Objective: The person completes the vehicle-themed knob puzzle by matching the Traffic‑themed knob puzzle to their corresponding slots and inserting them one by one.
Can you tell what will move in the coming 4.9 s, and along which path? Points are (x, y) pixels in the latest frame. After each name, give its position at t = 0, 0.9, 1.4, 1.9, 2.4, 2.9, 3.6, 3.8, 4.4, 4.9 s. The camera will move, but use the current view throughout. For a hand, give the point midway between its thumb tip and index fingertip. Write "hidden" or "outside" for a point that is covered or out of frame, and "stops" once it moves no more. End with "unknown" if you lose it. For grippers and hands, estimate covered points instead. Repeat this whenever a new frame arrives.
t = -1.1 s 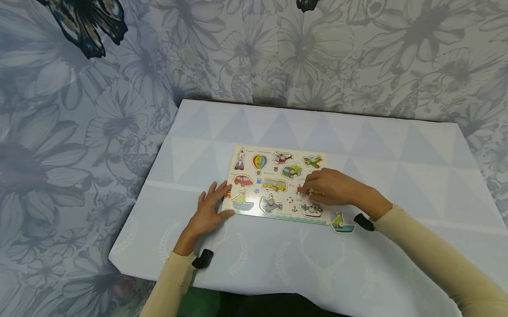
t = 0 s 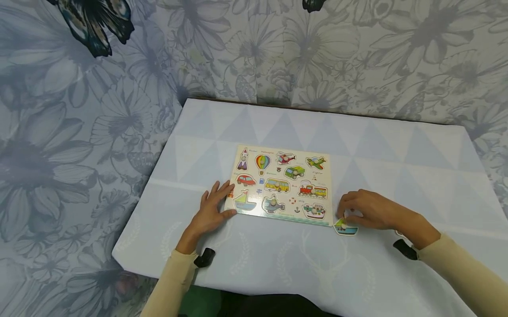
sailboat puzzle piece: (345, 227) (344, 229) (344, 228) (334, 222) (319, 214) (299, 204) (273, 201) (266, 202) (245, 204) (245, 204)
right hand: (344, 223) (345, 234) (344, 233) (334, 226) (319, 217) (296, 205) (268, 201) (261, 202) (241, 206) (239, 207)

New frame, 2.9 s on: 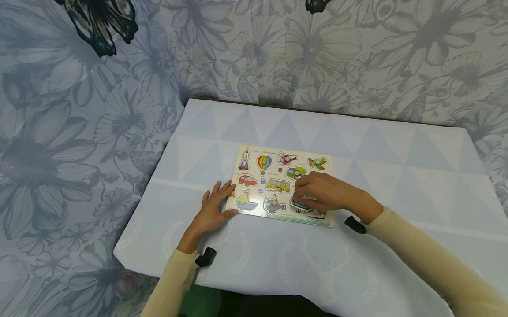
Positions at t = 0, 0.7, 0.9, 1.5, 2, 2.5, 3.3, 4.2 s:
sailboat puzzle piece: (301, 204) (274, 201) (267, 202) (247, 204) stops
right hand: (298, 205) (270, 201) (263, 202) (242, 205) (241, 206) (241, 204) (276, 190) (340, 193)

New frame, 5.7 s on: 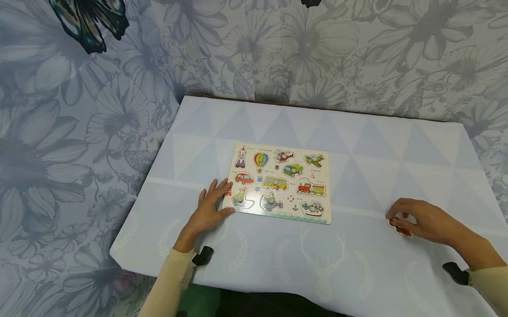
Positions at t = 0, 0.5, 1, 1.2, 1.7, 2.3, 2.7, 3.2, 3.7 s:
red car puzzle piece: (400, 228) (399, 226) (390, 218) (382, 213) (360, 196) (321, 185) (295, 182) (269, 181) (247, 179)
right hand: (394, 224) (399, 229) (390, 222) (383, 216) (360, 201) (320, 189) (292, 186) (267, 183) (245, 181)

